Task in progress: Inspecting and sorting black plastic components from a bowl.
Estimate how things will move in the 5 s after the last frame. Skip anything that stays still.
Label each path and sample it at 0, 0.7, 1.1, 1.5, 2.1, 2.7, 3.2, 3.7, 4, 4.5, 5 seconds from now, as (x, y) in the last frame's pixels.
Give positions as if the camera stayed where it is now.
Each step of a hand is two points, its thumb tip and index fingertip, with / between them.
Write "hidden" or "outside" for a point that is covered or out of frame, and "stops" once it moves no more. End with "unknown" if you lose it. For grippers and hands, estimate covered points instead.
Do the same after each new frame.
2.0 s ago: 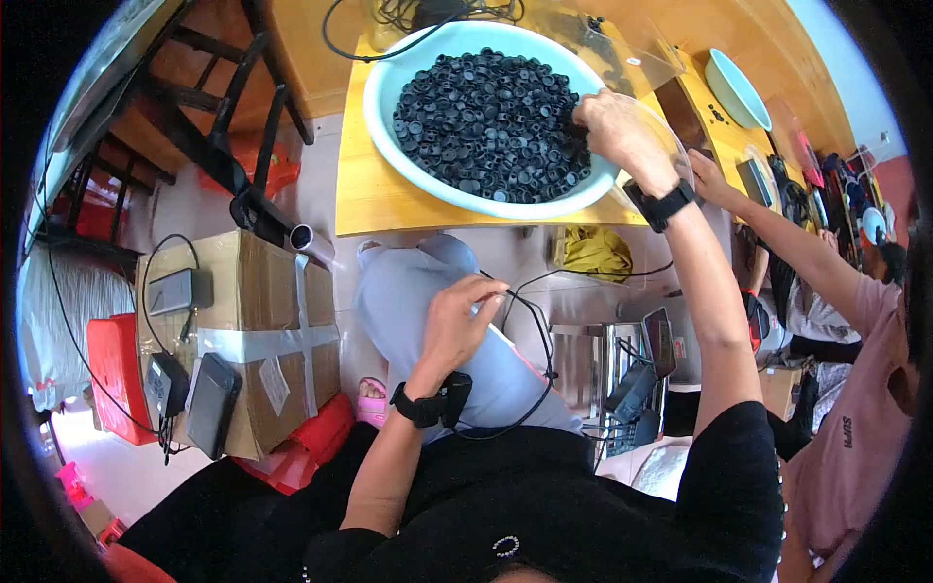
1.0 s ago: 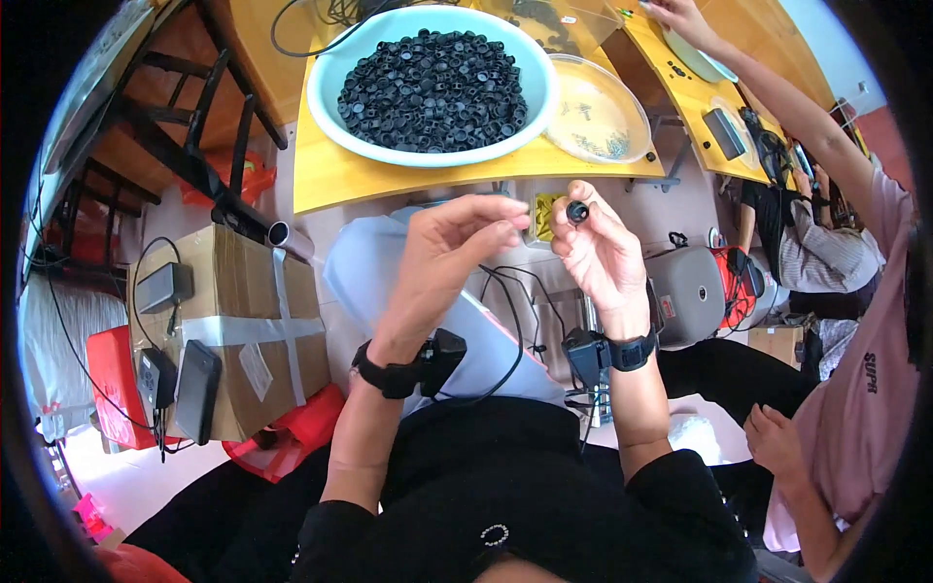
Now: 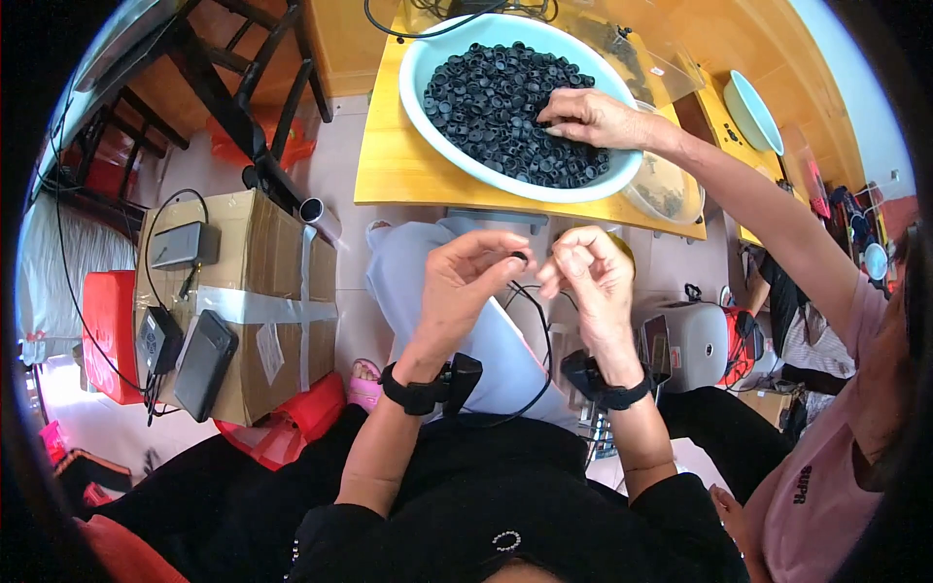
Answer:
black round plastic cap: (519, 258) hidden hidden hidden hidden (509, 284) (511, 277) (527, 279) (538, 281) (556, 283) (541, 290)
small black plastic insert: hidden hidden hidden hidden hidden hidden (581, 126) (595, 255) (600, 261) (581, 259) (564, 270)
left hand: (517, 264)/(520, 246) (514, 279)/(528, 275) (513, 280)/(527, 274) (508, 279)/(524, 274) (505, 281)/(520, 276) (502, 280)/(516, 274) (506, 270)/(522, 268) (584, 250)/(593, 240) (591, 260)/(599, 249) (569, 256)/(584, 248) (554, 267)/(565, 258)
right hand: (561, 250)/(557, 247) (535, 133)/(528, 129) (548, 140)/(532, 129) (529, 123)/(516, 117) (498, 125)/(492, 120) (515, 113)/(513, 111) (592, 125)/(575, 116) (610, 261)/(602, 244) (614, 266)/(619, 255) (666, 219)/(666, 213) (641, 182)/(639, 182)

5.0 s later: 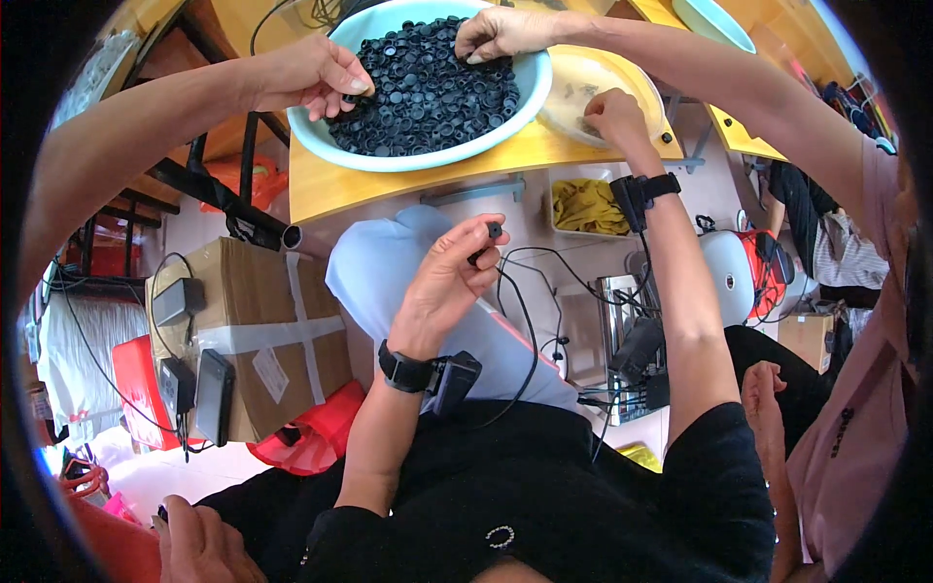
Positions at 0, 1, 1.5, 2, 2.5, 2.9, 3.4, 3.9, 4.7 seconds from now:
black round plastic cap: (474, 258) (477, 249) (487, 266) (483, 250) hidden hidden hidden (533, 276) (563, 250)
small black plastic insert: (494, 230) (497, 219) (522, 228) (538, 239) (536, 245) (546, 252) (564, 264) (616, 259) (611, 269)
tiny metal spring: hidden hidden (541, 238) (547, 238) (546, 253) (554, 261) (563, 271) (625, 253) (609, 260)
left hand: (478, 230)/(496, 217) (481, 220)/(499, 205) (504, 229)/(523, 211) (529, 243)/(534, 223) (519, 242)/(535, 228) (533, 246)/(546, 240) (545, 253)/(554, 246) (528, 251)/(556, 243) (540, 248)/(561, 228)
right hand: (592, 115)/(591, 117) (604, 115)/(594, 113) (550, 244)/(555, 214) (560, 246)/(563, 225) (544, 276)/(559, 244) (561, 266)/(561, 253) (560, 278)/(573, 259) (612, 269)/(621, 237) (612, 290)/(617, 255)

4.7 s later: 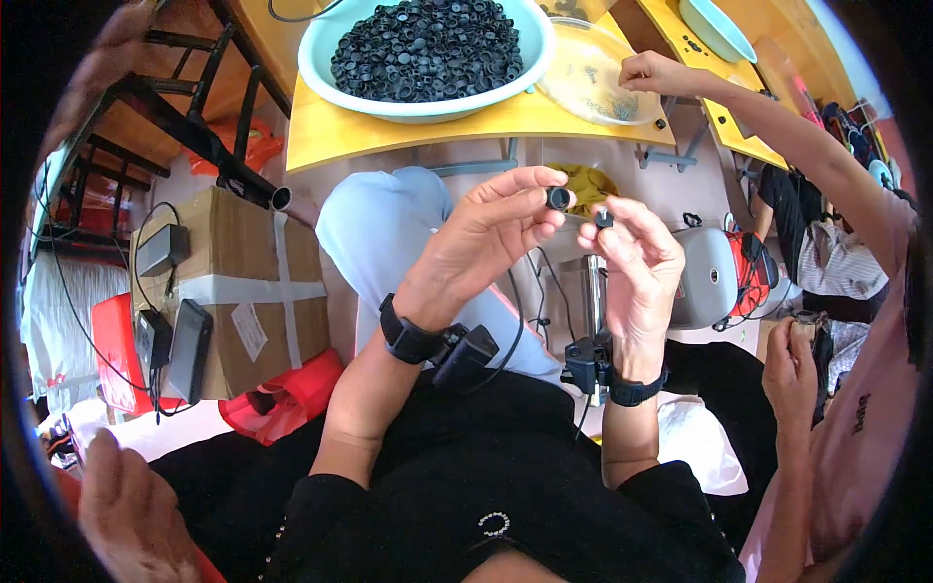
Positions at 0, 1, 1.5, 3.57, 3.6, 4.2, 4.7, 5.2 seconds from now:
small black plastic insert: (604, 219) (588, 210) (584, 208) (582, 208) (582, 208) (579, 208) (581, 209) hidden
left hand: (536, 192)/(557, 177) (550, 193)/(572, 178) (548, 191)/(569, 180) (553, 208)/(570, 185) (554, 209)/(570, 185) (555, 210)/(569, 193) (558, 217)/(574, 198) (540, 199)/(554, 188)
right hand: (604, 238)/(610, 206) (589, 222)/(601, 202) (589, 217)/(593, 198) (587, 225)/(599, 213) (586, 225)/(599, 213) (583, 224)/(594, 216) (582, 225)/(594, 217) (560, 210)/(572, 207)

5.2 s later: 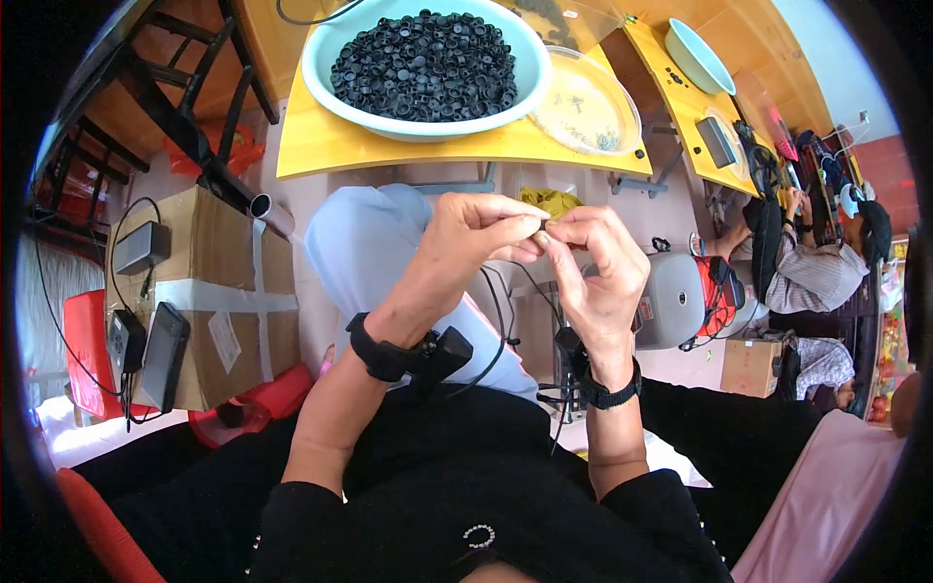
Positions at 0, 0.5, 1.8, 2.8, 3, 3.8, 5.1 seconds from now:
black round plastic cap: (542, 224) (537, 255) (543, 253) (538, 255) (536, 255) (530, 248) (526, 245)
left hand: (532, 225)/(544, 214) (528, 243)/(538, 248) (541, 245)/(553, 236) (531, 250)/(544, 235) (530, 249)/(540, 232) (523, 243)/(530, 223) (520, 246)/(529, 223)
right hand: (551, 235)/(563, 234) (532, 257)/(553, 238) (536, 268)/(544, 240) (533, 265)/(534, 243) (533, 264)/(535, 242) (527, 259)/(527, 236) (523, 267)/(528, 241)

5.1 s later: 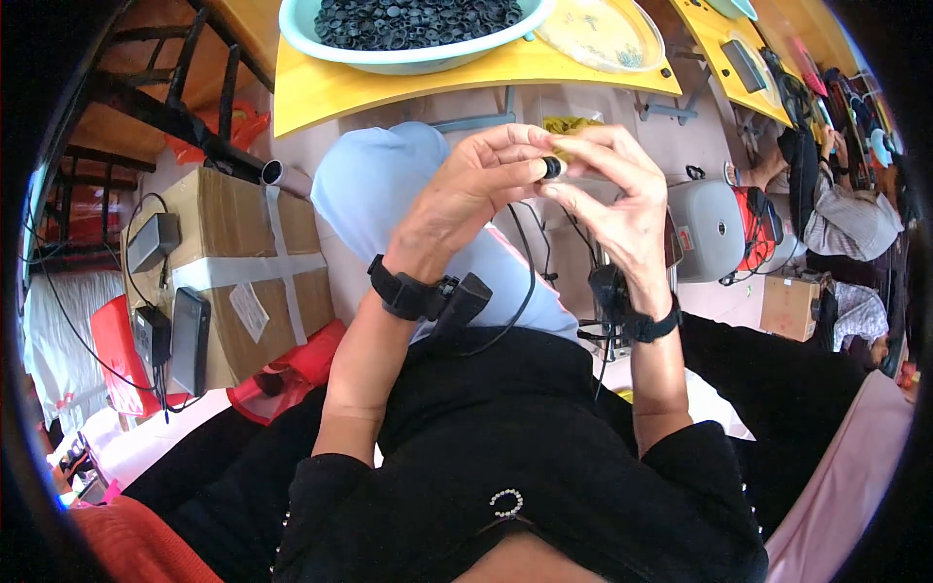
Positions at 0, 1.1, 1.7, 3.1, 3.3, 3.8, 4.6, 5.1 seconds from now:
black round plastic cap: (551, 166) (543, 159) (536, 148) (560, 153) (568, 157) (570, 165) (557, 153) (551, 153)
small black plastic insert: hidden (545, 161) hidden hidden (572, 158) (574, 167) (559, 155) (554, 156)
left hand: (545, 167)/(552, 143) (542, 177)/(546, 143) (533, 160)/(536, 132) (535, 150)/(550, 134) (543, 153)/(556, 138) (546, 163)/(567, 165) (531, 154)/(557, 152) (523, 150)/(548, 150)
right hand: (551, 191)/(553, 161) (563, 174)/(564, 148) (559, 165)/(560, 130) (550, 180)/(562, 138) (561, 177)/(567, 129) (568, 181)/(574, 141) (557, 168)/(562, 130) (552, 165)/(556, 134)

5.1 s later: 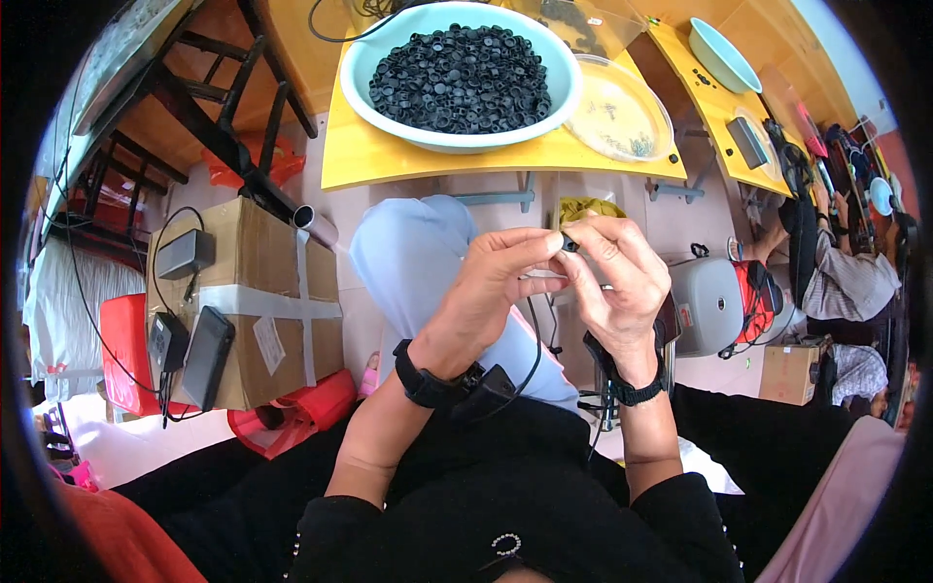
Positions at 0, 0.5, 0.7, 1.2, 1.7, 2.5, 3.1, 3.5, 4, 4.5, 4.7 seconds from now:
left hand: (546, 238)/(566, 238) (542, 232)/(566, 237) (544, 228)/(566, 230) (463, 261)/(457, 243) (456, 275)/(452, 259) (446, 413)/(454, 130) unknown
right hand: (569, 252)/(574, 227) (562, 252)/(583, 215) (564, 246)/(578, 220) (660, 33)/(667, 14) (676, 225)/(688, 176) unknown

